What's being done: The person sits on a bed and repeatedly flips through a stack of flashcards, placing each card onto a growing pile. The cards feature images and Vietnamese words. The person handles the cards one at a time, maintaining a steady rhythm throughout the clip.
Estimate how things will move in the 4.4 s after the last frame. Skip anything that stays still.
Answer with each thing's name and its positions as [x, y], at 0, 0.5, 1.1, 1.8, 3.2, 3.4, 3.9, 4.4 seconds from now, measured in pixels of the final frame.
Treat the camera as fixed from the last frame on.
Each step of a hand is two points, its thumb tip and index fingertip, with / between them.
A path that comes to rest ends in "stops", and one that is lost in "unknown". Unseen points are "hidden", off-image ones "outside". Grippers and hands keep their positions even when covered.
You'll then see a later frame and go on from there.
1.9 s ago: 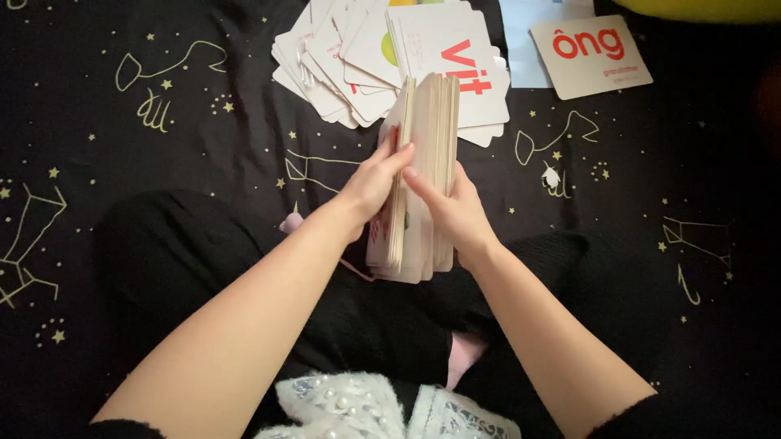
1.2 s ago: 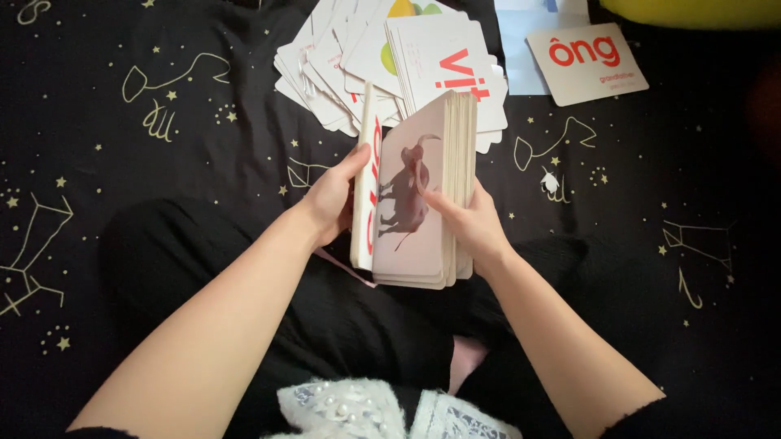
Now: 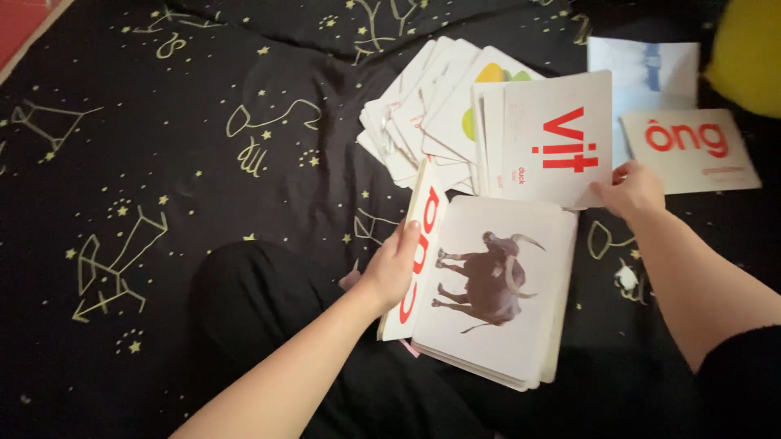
thick stack of flashcards: [473, 280] [465, 284] [462, 290] [473, 284] [473, 287] [463, 274] [420, 259] [449, 259]
duck flashcard (vịt): [556, 140] [634, 272] [486, 286] [499, 290] hidden hidden hidden hidden
goat flashcard (dê): hidden [571, 161] [571, 161] [591, 120] [504, 342] [475, 331] hidden hidden
left hand: [413, 220]/[427, 214] [418, 224]/[426, 217] [423, 225]/[432, 220] [417, 227]/[429, 222] [426, 229]/[428, 221] [454, 228]/[436, 213] [418, 229]/[415, 221] [403, 217]/[409, 219]
right hand: [594, 185]/[612, 181] [662, 208]/[663, 186] [569, 226]/[540, 223] [642, 141]/[648, 142] [547, 281]/[555, 268] [494, 269]/[510, 246] [406, 249]/[441, 237] [510, 268]/[501, 249]

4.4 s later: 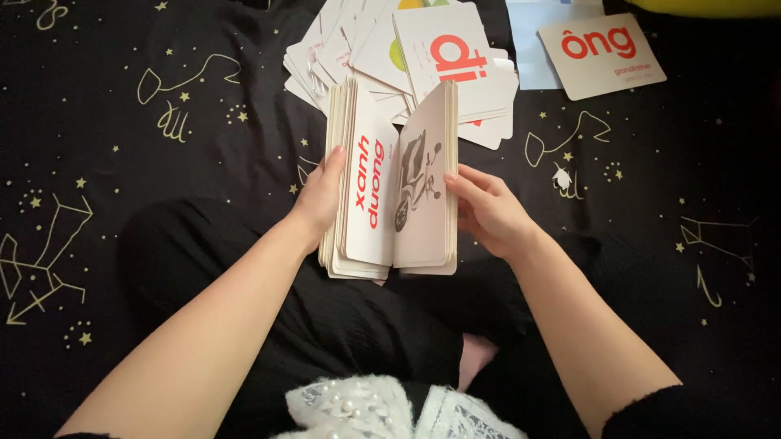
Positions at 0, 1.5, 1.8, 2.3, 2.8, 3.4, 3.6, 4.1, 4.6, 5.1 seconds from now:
thick stack of flashcards: [390, 183] [404, 193] [404, 195] [407, 195] [407, 197] [401, 194] [404, 196] [390, 201] [393, 195] [407, 186]
walking child flashcard (đi): [449, 56] [449, 56] [449, 56] [446, 40] [464, 24] [483, 11] [488, 71] [433, 156] [341, 136] [373, 175]
left hand: [338, 149]/[348, 156] [362, 151]/[356, 158] [351, 157]/[351, 163] [348, 162]/[356, 163] [348, 163]/[357, 167] [346, 163]/[352, 159] [358, 158]/[352, 164] [362, 155]/[351, 161] [378, 167]/[356, 158] [362, 140]/[362, 154]
right hand: [444, 174]/[436, 164] [479, 198]/[485, 186] [490, 99]/[517, 89] [497, 104]/[511, 100] [533, 75]/[536, 75] [540, 83]/[561, 81] [569, 91]/[577, 80] [483, 126]/[472, 99] [442, 154]/[450, 109] [427, 156]/[465, 133]

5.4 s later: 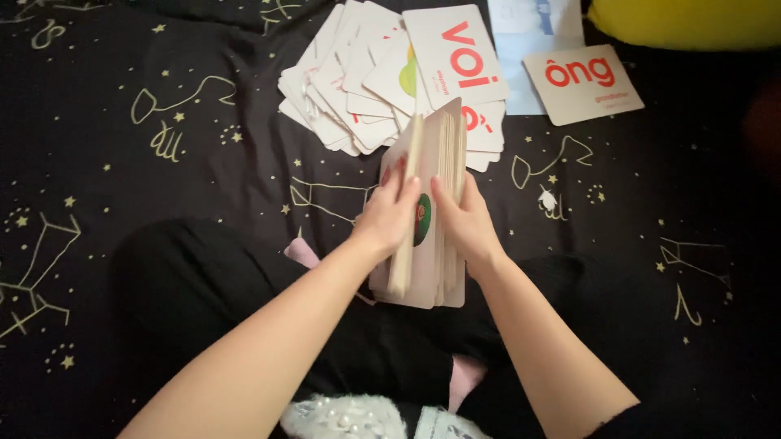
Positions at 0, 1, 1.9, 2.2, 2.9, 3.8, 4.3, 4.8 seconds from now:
thick stack of flashcards: [423, 207] [415, 209] [431, 213] [421, 215] [406, 213] [403, 224] [424, 230] [407, 216]
elephant flashcard (voi): [456, 56] [456, 56] [456, 56] [456, 56] [456, 56] [436, 221] [430, 230] hidden
left hand: [419, 175]/[403, 157] [368, 163]/[386, 175] [425, 178]/[409, 164] [366, 168]/[377, 168] [347, 174]/[353, 158] [369, 166]/[368, 162] [427, 181]/[388, 161] [411, 170]/[386, 159]
right hand: [430, 175]/[441, 167] [463, 191]/[461, 193] [425, 171]/[485, 129] [461, 197]/[504, 151] [450, 103]/[500, 77] [489, 160]/[475, 157] [499, 173]/[512, 141] [428, 208]/[430, 183]

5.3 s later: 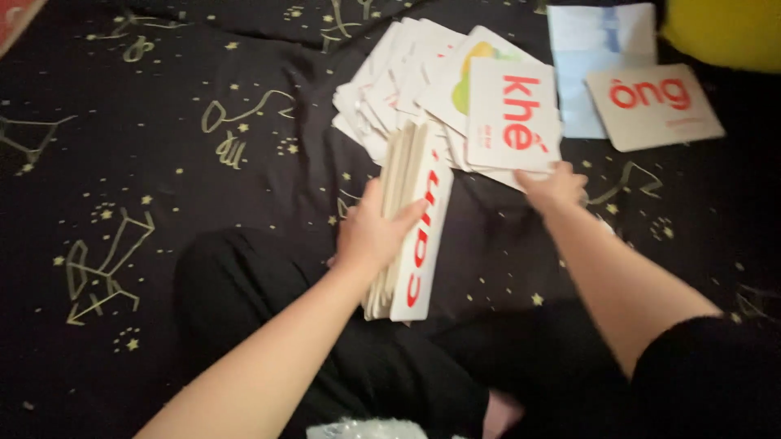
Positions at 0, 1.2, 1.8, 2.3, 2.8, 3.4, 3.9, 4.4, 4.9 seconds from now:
thick stack of flashcards: [409, 222] [415, 225] [413, 229] [420, 219] [413, 222] [419, 237] stops
star fruit flashcard (khế): [512, 115] [483, 237] [429, 226] [429, 206] [428, 213] [440, 243] [434, 253] [423, 316] [430, 277]
mango flashcard (xoài): [459, 83] [459, 83] [487, 90] [493, 83] [497, 84] [671, 228] [740, 172] [451, 216] [530, 282]
left hand: [424, 202]/[392, 196] [437, 197]/[401, 195] [425, 211]/[387, 193] [425, 203]/[396, 199] [421, 201]/[393, 194] [429, 213]/[386, 191] [430, 216]/[400, 211] stops
right hand: [514, 174]/[554, 169] [527, 161]/[503, 158] [490, 132]/[517, 139] [472, 144]/[516, 138] [507, 153]/[513, 146] [651, 155]/[662, 143] [629, 198]/[628, 198] [458, 309]/[457, 292] [529, 246]/[537, 225]

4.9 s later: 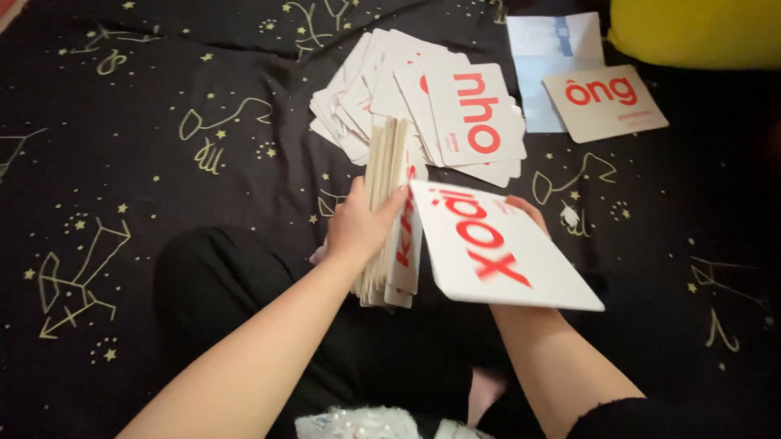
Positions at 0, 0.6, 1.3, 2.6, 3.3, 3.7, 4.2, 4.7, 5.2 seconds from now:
thick stack of flashcards: [390, 210] [378, 218] [390, 212] [385, 213] [390, 208] [407, 211] [415, 210] [425, 222] [429, 221]
star fruit flashcard (khế): [405, 238] [395, 263] hidden hidden hidden hidden hidden hidden hidden
mango flashcard (xoài): [494, 246] [413, 185] [410, 228] [399, 221] [404, 223] hidden hidden hidden hidden
grapes flashcard (nho): [473, 113] [473, 113] [473, 113] [480, 104] [468, 209] [423, 225] hidden hidden hidden
left hand: [401, 189]/[376, 192] [383, 201]/[374, 187] [398, 182]/[373, 184] [387, 199]/[358, 189] [407, 189]/[375, 195] [434, 196]/[394, 191] [402, 174]/[405, 179] [365, 167]/[391, 194] [371, 166]/[394, 189]
right hand: [492, 216]/[498, 199] [460, 184]/[454, 184] [397, 201]/[422, 161] [513, 135]/[521, 125] [491, 147]/[478, 145] [431, 176]/[449, 136] [408, 177]/[428, 171] [469, 203]/[491, 197] [468, 212]/[499, 201]

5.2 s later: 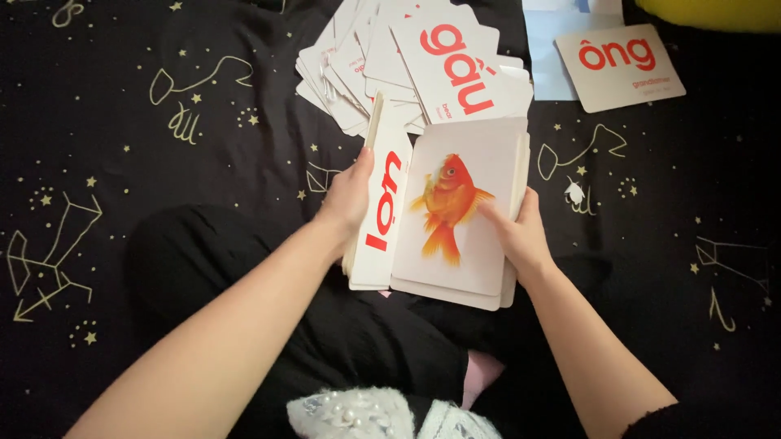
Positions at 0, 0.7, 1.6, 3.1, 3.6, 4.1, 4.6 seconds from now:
thick stack of flashcards: [433, 207] [437, 214] [410, 224] [419, 216] [417, 238] [416, 228] [421, 225]
bear flashcard (gấu): [451, 67] [438, 66] [483, 211] [422, 194] [446, 243] hidden hidden
yellow bird flashcard (chim): hidden hidden [438, 66] [440, 67] [521, 136] [448, 222] [438, 225]
left hand: [371, 147]/[395, 172] [371, 164]/[382, 165] [376, 160]/[380, 161] [362, 165]/[367, 165] [360, 169]/[370, 178] [367, 166]/[370, 166] [370, 166]/[373, 166]
right hand: [475, 197]/[508, 184] [474, 128]/[533, 92] [552, 150]/[533, 136] [468, 118]/[497, 96] [591, 85]/[601, 73] [519, 144]/[500, 144] [499, 130]/[501, 123]

